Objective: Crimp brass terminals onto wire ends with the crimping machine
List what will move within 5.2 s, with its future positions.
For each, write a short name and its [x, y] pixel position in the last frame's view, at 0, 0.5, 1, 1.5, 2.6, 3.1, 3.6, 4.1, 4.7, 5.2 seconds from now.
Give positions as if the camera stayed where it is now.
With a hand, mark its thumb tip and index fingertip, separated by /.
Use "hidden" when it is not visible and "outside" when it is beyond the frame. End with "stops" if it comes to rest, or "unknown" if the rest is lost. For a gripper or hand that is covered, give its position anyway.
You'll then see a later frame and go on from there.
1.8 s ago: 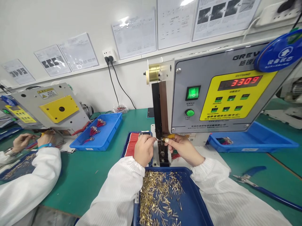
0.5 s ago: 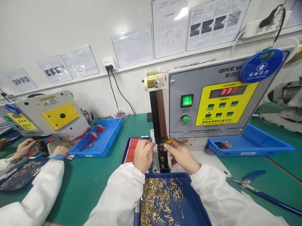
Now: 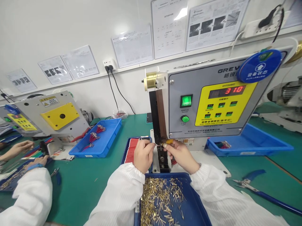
short wire with brass terminal: [159, 145] [159, 145] [159, 145] [159, 145] [179, 152] [177, 152] [177, 154] [176, 152] hidden hidden
left hand: [152, 146]/[156, 145] [153, 146]/[155, 145] [152, 146]/[156, 146] [152, 147]/[155, 146] [151, 146]/[153, 146] [152, 146]/[153, 147] [147, 143]/[143, 153] [145, 147]/[150, 148] [149, 145]/[149, 148] [151, 145]/[151, 150]
right hand: [164, 144]/[166, 148] [163, 144]/[167, 149] [164, 145]/[168, 150] [165, 145]/[173, 152] [187, 150]/[186, 152] [186, 150]/[185, 153] [184, 152]/[184, 153] [182, 151]/[183, 154] [174, 188]/[178, 185] [172, 188]/[176, 191]

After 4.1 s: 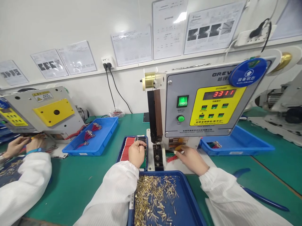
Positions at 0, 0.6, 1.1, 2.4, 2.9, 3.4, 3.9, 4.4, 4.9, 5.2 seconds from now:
brass terminal pin: hidden hidden hidden [159, 189] [161, 182] [159, 181] [157, 182] [159, 182] [159, 179] [159, 178]
left hand: [141, 146]/[146, 146] [145, 143]/[145, 147] [147, 144]/[147, 149] [148, 145]/[144, 154] [148, 146]/[144, 153] [148, 146]/[144, 154] [132, 142]/[134, 140] [126, 146]/[130, 147] [126, 144]/[129, 146] [127, 143]/[130, 144]
right hand: [176, 150]/[177, 153] [168, 185]/[171, 183] [166, 185]/[169, 188] [162, 188]/[167, 192] [163, 180]/[166, 184] [164, 179]/[165, 187] [160, 179]/[162, 186] [161, 180]/[163, 185] [165, 176]/[168, 185] [164, 175]/[167, 183]

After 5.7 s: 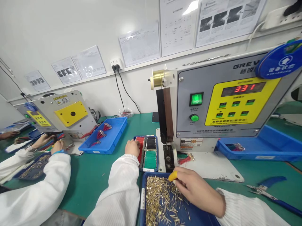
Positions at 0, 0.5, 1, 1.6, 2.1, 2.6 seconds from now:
brass terminal pin: [170, 181] [170, 181] [170, 181] [170, 178] [166, 168] [167, 147]
short red wire: [140, 145] [144, 142] [152, 150] stops
left hand: [137, 145]/[139, 147] [144, 143]/[145, 144] [149, 150]/[152, 153] [149, 144]/[151, 146] stops
right hand: [175, 178]/[175, 185] [175, 178]/[175, 185] [175, 179]/[175, 185] [175, 177]/[174, 183] [173, 167]/[172, 171] [169, 148]/[172, 149]

